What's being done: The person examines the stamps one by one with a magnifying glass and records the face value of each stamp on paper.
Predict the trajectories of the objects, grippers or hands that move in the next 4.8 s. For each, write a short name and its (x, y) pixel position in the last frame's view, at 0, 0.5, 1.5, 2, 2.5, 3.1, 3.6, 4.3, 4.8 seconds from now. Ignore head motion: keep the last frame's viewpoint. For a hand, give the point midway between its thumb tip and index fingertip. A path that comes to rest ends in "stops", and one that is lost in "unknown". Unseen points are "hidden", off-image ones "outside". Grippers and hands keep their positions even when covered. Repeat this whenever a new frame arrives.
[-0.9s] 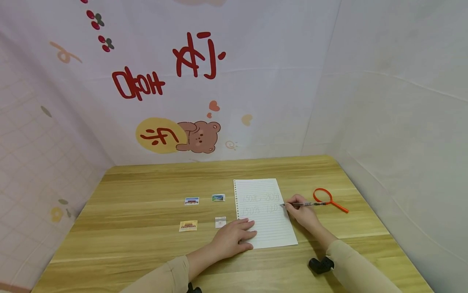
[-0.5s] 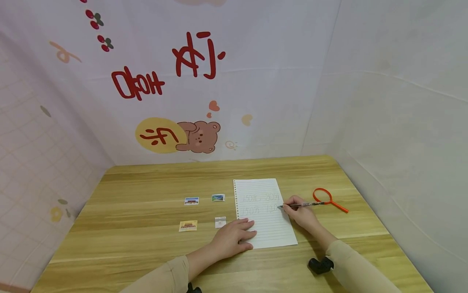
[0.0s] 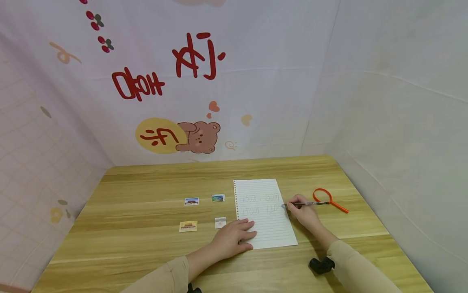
black and clear pen: (305, 204) (303, 205) (304, 206) (307, 206) (309, 205) (308, 206) (298, 210) (309, 212) (312, 211)
right hand: (289, 207) (288, 210) (290, 211) (292, 209) (290, 203) (294, 199) (298, 195) (303, 198) (306, 202)

